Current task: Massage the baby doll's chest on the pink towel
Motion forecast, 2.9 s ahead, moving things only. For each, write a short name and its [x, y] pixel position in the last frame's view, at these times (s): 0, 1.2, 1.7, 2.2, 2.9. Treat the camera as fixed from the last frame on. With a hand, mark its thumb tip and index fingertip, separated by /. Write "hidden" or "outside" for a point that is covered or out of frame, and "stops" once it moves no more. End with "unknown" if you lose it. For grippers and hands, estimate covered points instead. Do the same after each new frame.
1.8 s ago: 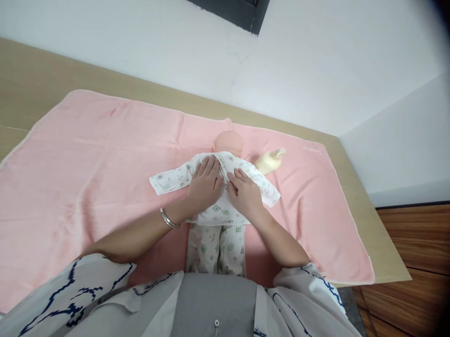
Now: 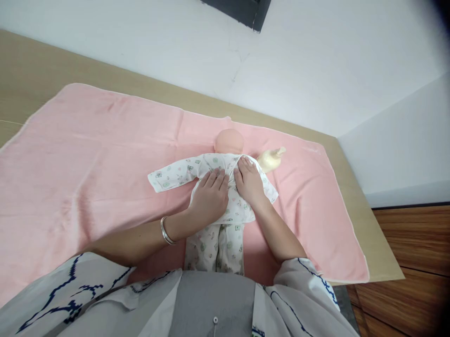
left hand: [226, 190]/[229, 176] [223, 180]/[225, 168] [222, 176]/[220, 160] stops
right hand: [236, 170]/[237, 160] [232, 185]/[226, 174] [229, 179]/[231, 165] [233, 174]/[234, 162] [229, 182]/[226, 167]

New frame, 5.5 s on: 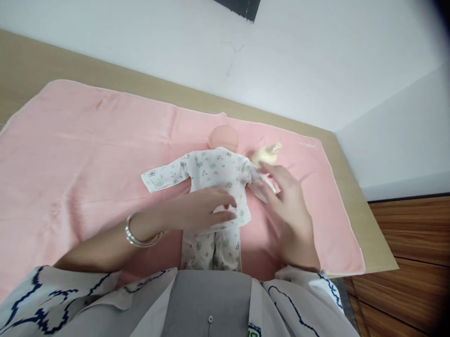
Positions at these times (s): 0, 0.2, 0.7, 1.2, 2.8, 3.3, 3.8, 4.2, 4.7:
left hand: [238, 204]/[242, 202] [242, 156]/[254, 162] [245, 141]/[265, 148] [234, 145]/[266, 157] [231, 249]/[254, 186] unknown
right hand: [259, 184]/[257, 165] [272, 166]/[285, 139] [265, 161]/[267, 145] [240, 182]/[253, 150] unknown

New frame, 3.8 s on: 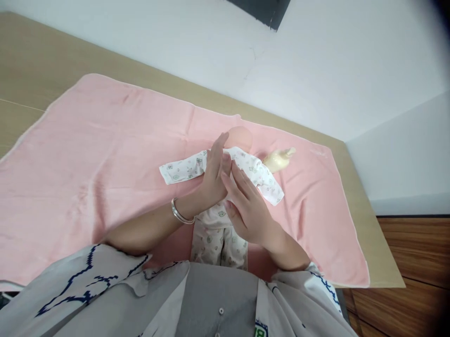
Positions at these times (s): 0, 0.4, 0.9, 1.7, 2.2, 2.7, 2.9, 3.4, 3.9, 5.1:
right hand: [229, 202]/[227, 168] [233, 181]/[225, 162] [231, 180]/[233, 162] [235, 171]/[240, 156] [240, 165]/[245, 152] [236, 177]/[241, 162] [239, 174]/[240, 156] [239, 171]/[241, 159] [242, 165]/[246, 153] [242, 165]/[247, 153]

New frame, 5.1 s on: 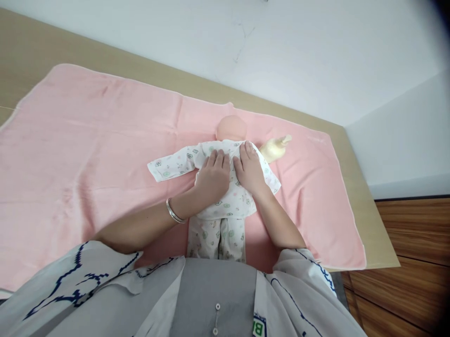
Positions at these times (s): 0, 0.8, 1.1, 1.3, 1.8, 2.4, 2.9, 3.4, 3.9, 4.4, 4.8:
left hand: [227, 168]/[227, 154] [228, 164]/[225, 148] [228, 164]/[226, 147] [227, 162]/[224, 147] [227, 161]/[220, 148] [222, 152]/[219, 147] [224, 158]/[223, 150] [224, 161]/[222, 153] [224, 153]/[221, 143] [226, 160]/[223, 150] [225, 161]/[221, 150]
right hand: [235, 157]/[240, 144] [234, 158]/[240, 146] [234, 158]/[239, 147] [234, 161]/[238, 151] [233, 160]/[238, 149] [229, 169]/[233, 157] [232, 165]/[233, 155] [234, 159]/[233, 149] [231, 170]/[232, 157] [235, 163]/[236, 157] [233, 163]/[234, 161]

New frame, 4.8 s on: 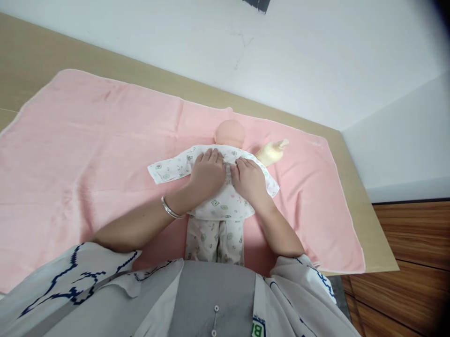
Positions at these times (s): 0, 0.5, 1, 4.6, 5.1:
right hand: [232, 166]/[233, 164] [233, 166]/[234, 160] [232, 163]/[237, 151] unknown

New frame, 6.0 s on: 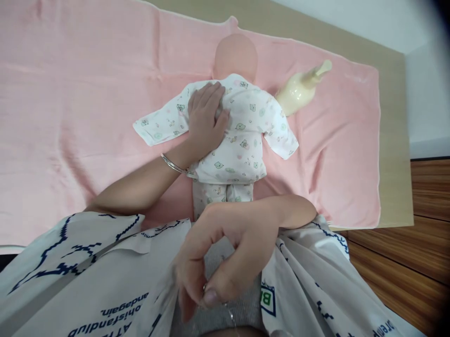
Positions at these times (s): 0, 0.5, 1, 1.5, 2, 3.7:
left hand: [232, 110]/[229, 90] [229, 109]/[229, 89] [244, 106]/[248, 76] [292, 55]/[316, 67] [277, 83]/[320, 97] [159, 42]/[234, 29]
right hand: [219, 316]/[205, 308] outside/[204, 310] [352, 88]/[346, 67] [307, 95]/[307, 54] [292, 92]/[299, 40] [177, 200]/[167, 149]

